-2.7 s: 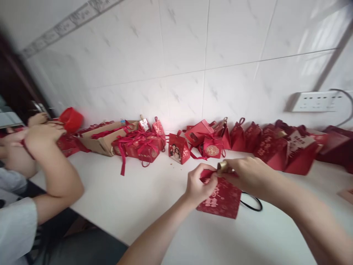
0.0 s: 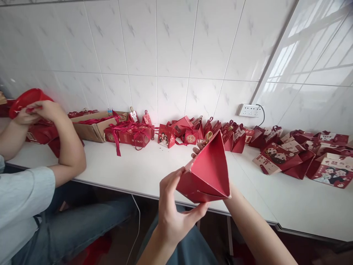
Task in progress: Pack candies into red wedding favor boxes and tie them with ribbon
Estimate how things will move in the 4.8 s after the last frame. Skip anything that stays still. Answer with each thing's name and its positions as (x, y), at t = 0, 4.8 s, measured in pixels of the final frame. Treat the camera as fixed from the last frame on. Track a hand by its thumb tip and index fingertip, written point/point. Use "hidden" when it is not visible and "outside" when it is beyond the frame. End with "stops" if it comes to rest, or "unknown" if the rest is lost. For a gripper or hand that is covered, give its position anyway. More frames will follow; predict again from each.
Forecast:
red patterned favor box with gold loop: (205, 173) (189, 167)
left hand: (201, 196)/(178, 172) (166, 179)/(161, 165)
right hand: (206, 140)/(201, 149) (209, 156)/(209, 157)

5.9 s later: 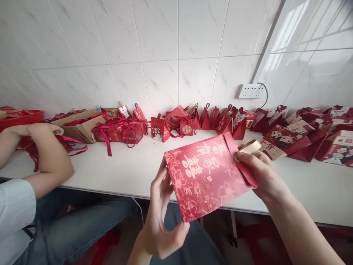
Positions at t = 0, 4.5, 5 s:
red patterned favor box with gold loop: (208, 175) outside hidden
left hand: (187, 216)/(165, 167) outside/(320, 182) outside/(292, 169)

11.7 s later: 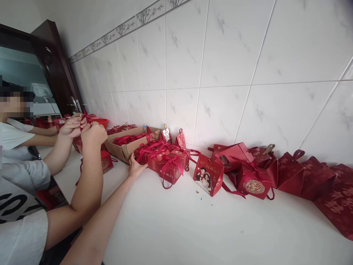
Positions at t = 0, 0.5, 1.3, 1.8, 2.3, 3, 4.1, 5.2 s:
red hexagonal favor box with bow: (147, 155) (135, 165) outside outside outside outside outside outside
loose red ribbon strip: hidden hidden outside outside outside outside (272, 123) hidden
left hand: (147, 164)/(133, 153) (141, 177)/(120, 162) outside (288, 263)/(260, 220) (276, 248)/(259, 230) (272, 234)/(259, 229) (260, 222)/(257, 244) (290, 258)/outside

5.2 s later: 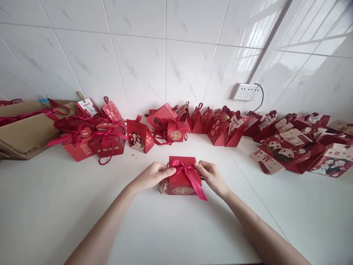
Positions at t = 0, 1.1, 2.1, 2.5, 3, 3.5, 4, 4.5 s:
red hexagonal favor box with bow: (182, 177) (182, 178) (181, 186) (181, 185) (181, 185) (182, 185) (183, 183) (184, 181)
left hand: (177, 168)/(168, 182) (173, 167)/(174, 174) (183, 175)/(181, 178) (183, 173)/(181, 175) (182, 172)/(179, 173) (175, 166)/(168, 175) (176, 164)/(168, 174) (173, 165)/(167, 174)
right hand: (195, 162)/(202, 174) (181, 190)/(174, 191) (176, 211)/(175, 216) (196, 186)/(210, 200) (198, 197)/(210, 204) (193, 171)/(198, 178) (194, 169)/(200, 178) (197, 167)/(204, 175)

